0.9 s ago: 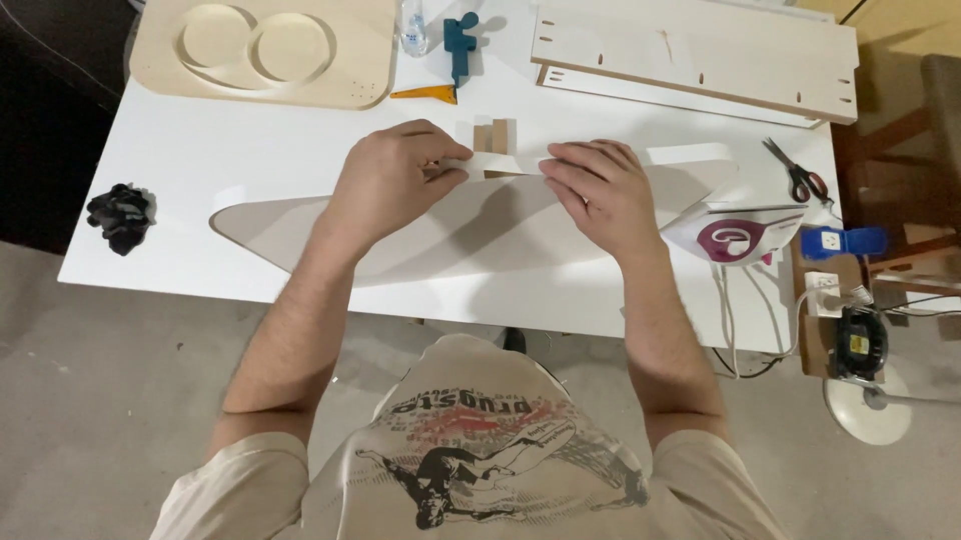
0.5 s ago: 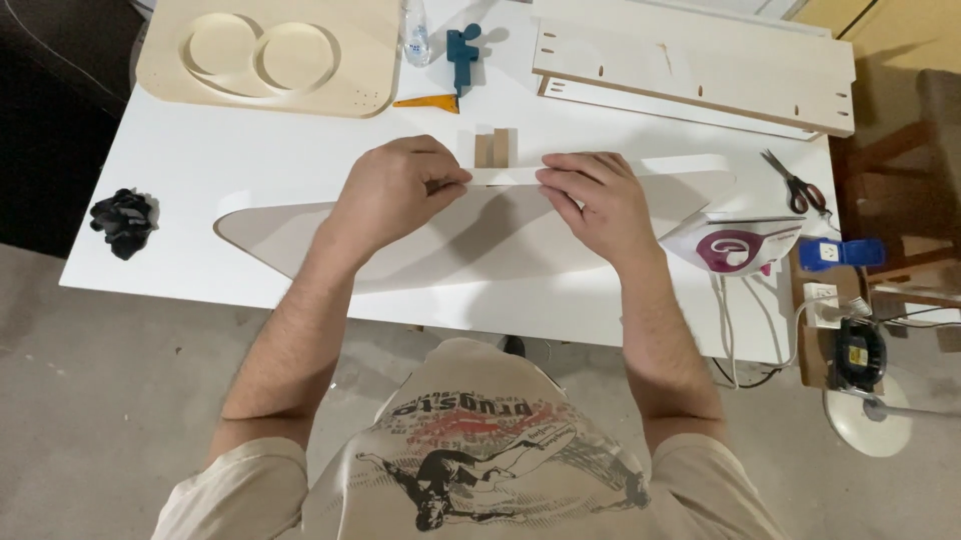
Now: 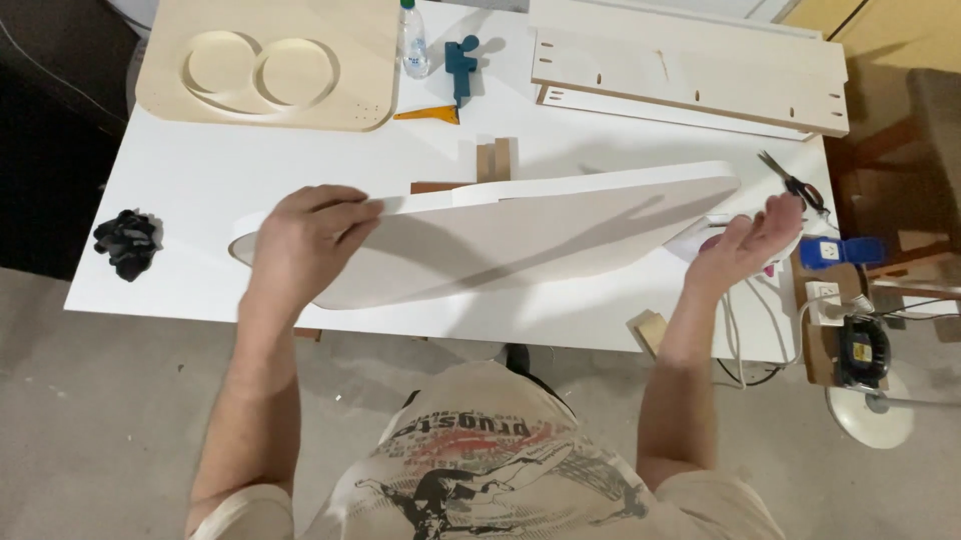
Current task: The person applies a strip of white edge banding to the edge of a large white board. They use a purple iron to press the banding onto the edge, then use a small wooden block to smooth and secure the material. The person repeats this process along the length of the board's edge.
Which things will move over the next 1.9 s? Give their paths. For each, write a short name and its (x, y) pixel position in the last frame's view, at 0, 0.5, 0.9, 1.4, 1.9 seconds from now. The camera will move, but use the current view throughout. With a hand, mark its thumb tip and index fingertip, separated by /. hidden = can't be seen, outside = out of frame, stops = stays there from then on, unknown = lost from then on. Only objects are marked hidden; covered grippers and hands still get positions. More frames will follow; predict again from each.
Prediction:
large white board with rounded corners: (483, 235) (479, 262) (477, 194) (482, 193) (485, 192)
left hand: (370, 220)/(376, 210) (303, 310)/(287, 288) (327, 202)/(310, 235) (360, 177)/(339, 210) (363, 182)/(342, 215)
right hand: (739, 211)/(788, 194) (665, 256)/(675, 237) (641, 165)/(659, 192) (601, 148)/(618, 181) (597, 137)/(611, 169)

